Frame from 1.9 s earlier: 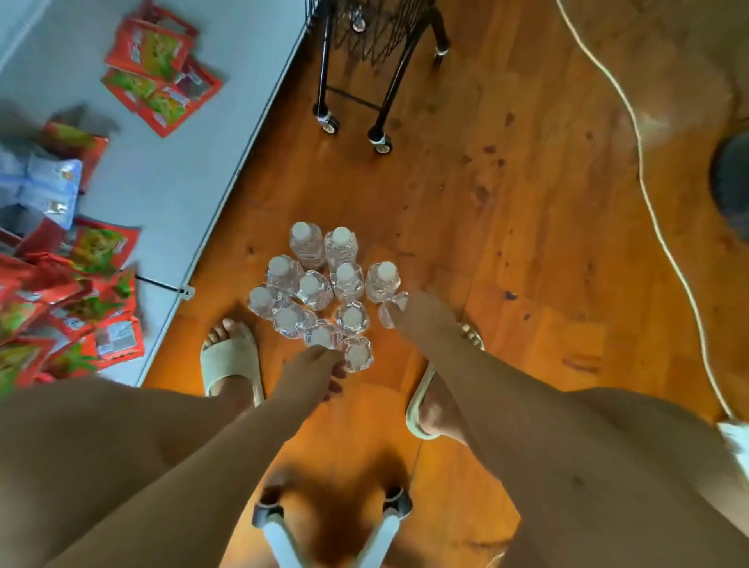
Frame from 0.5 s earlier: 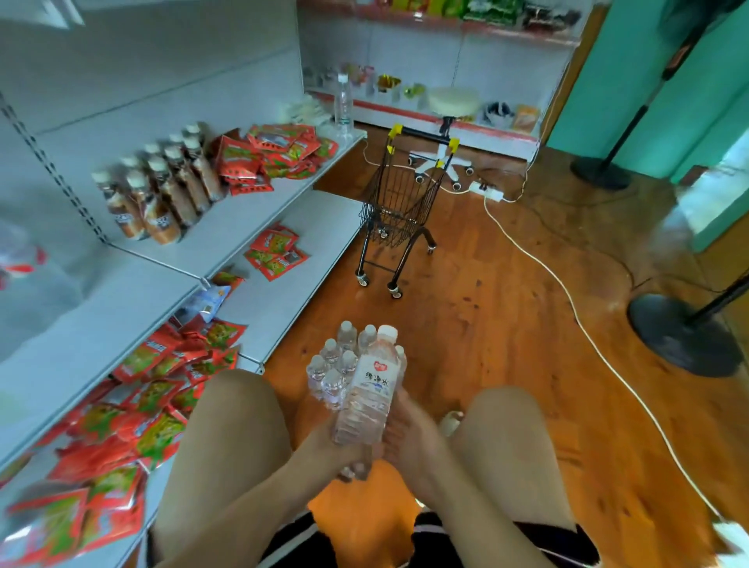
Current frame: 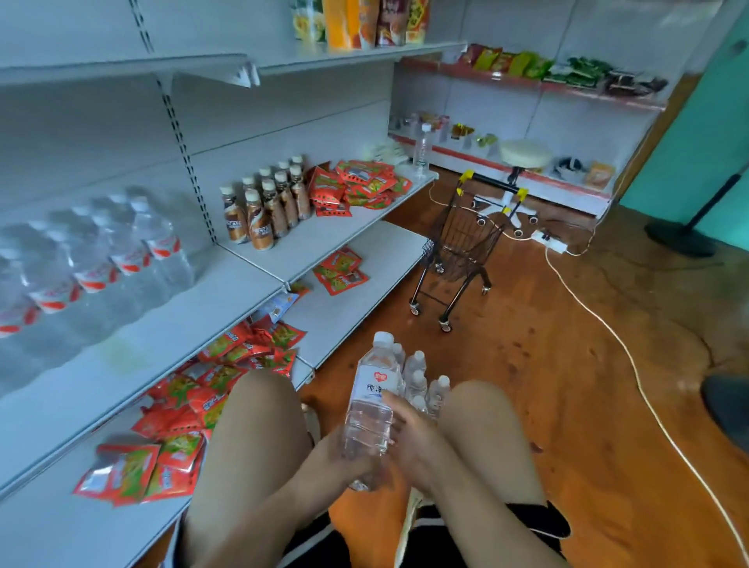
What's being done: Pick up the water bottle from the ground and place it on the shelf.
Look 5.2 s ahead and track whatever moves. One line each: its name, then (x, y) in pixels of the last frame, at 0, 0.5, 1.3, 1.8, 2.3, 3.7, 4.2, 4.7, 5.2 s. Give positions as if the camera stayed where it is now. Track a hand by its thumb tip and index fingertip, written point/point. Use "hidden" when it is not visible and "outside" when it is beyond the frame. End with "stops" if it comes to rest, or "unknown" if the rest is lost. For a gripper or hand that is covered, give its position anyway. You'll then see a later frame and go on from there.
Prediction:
clear water bottle with white label: (372, 401) (301, 410) (32, 527) hidden outside outside hidden hidden hidden
left hand: (384, 459)/(374, 434) (318, 481)/(309, 457) (118, 555)/(85, 552) outside outside outside (134, 536)/(139, 519) (204, 480)/(210, 470) (304, 428)/(305, 424)
right hand: (372, 398)/(366, 401) (308, 397)/(298, 400) (57, 499)/(44, 474) outside outside outside (186, 475)/(177, 485) (242, 437)/(231, 443) (351, 424)/(339, 412)

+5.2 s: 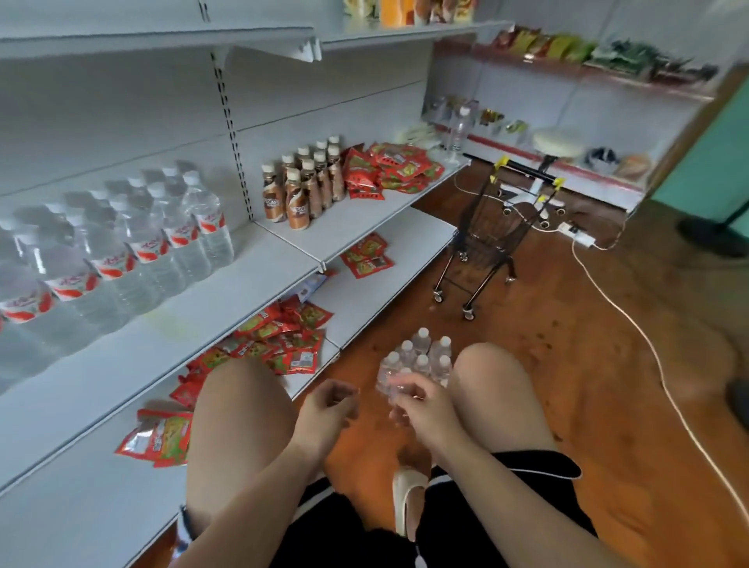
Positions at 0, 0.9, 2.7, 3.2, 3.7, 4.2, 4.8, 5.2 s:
clear water bottle with white label: (461, 368) (461, 368) (510, 337) (448, 366) (314, 375) (199, 455) outside outside
left hand: (353, 401)/(354, 397) (450, 407)/(459, 400) unknown
right hand: (399, 401)/(388, 388) (483, 415)/(474, 407) (540, 298)/(528, 311) (442, 378)/(431, 390) (323, 383)/(320, 397) (206, 459)/(209, 466) outside outside

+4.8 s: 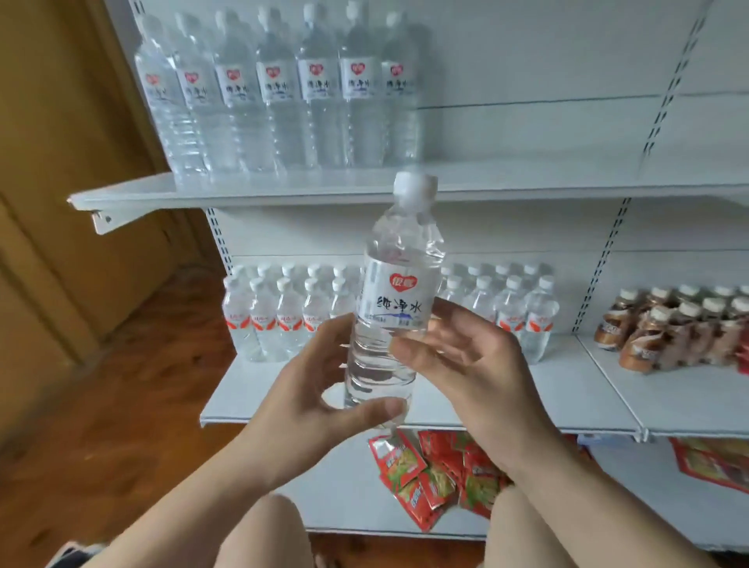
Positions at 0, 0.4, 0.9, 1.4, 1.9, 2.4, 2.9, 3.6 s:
clear water bottle with white label: (394, 302) (448, 62) (412, 85) (402, 87) (394, 75) hidden hidden hidden
left hand: (395, 402)/(374, 326) (455, 173)/(444, 110) (379, 164)/(372, 163) (374, 152)/(371, 155) (358, 329)/(363, 328) (409, 542)/(417, 544) outside outside
right hand: (397, 354)/(401, 305) (428, 111)/(436, 82) (402, 110)/(417, 110) (392, 119)/(413, 135) (409, 334)/(395, 335) (454, 552)/(443, 549) outside outside

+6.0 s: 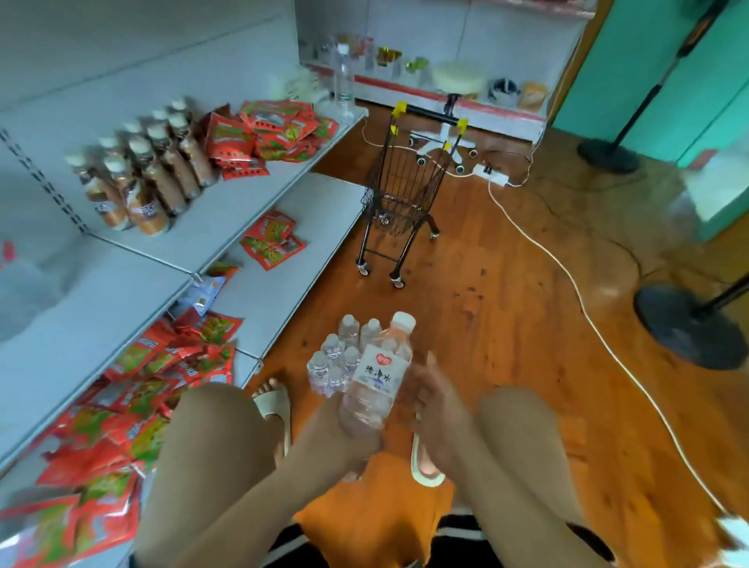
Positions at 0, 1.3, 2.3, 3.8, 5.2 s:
clear water bottle with white label: (378, 375) (24, 545) hidden hidden hidden
left hand: (384, 446)/(380, 422) (134, 567)/(83, 550) unknown
right hand: (420, 357)/(393, 375) (76, 544)/(72, 517) unknown

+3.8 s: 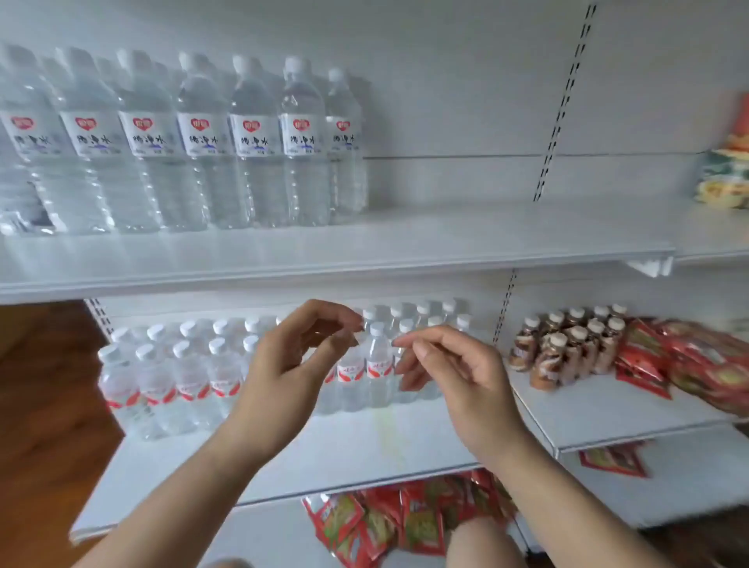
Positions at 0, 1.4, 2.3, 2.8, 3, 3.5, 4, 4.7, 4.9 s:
left hand: (349, 335)/(355, 330) outside outside outside outside outside outside outside outside
right hand: (419, 344)/(398, 347) outside outside outside outside outside outside outside outside

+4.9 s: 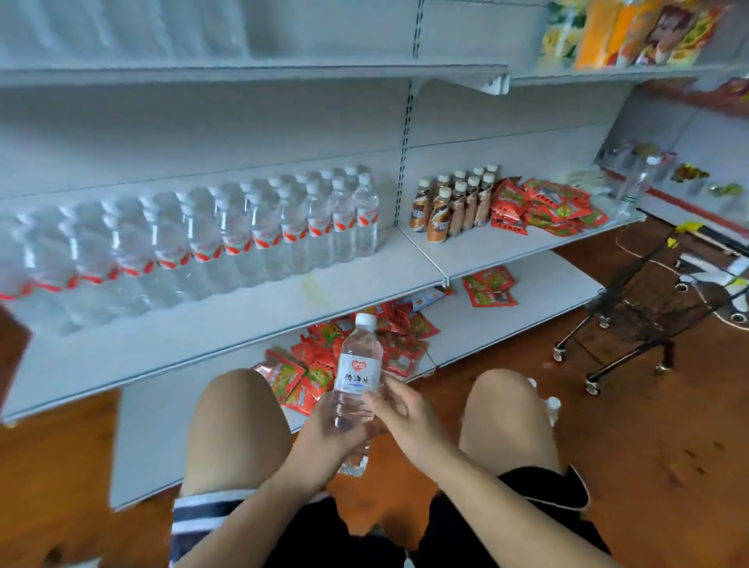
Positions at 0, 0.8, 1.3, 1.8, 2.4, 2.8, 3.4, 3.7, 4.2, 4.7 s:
clear water bottle with white label: (357, 377) outside outside outside outside hidden hidden hidden hidden hidden
left hand: (385, 426)/(366, 402) (278, 53)/outside outside (220, 39)/(205, 16) (256, 140)/(261, 140) (329, 394)/(332, 391) (459, 417)/(468, 418) (479, 424)/(491, 427) (533, 397)/(544, 400) (500, 427)/(504, 425)
right hand: (361, 394)/(364, 390) (296, 0)/outside outside (227, 27)/(233, 21) (330, 153)/(317, 146) (377, 366)/(368, 370) (506, 450)/(496, 444) (524, 455)/(514, 446) (560, 420)/(552, 416) (536, 425)/(536, 411)

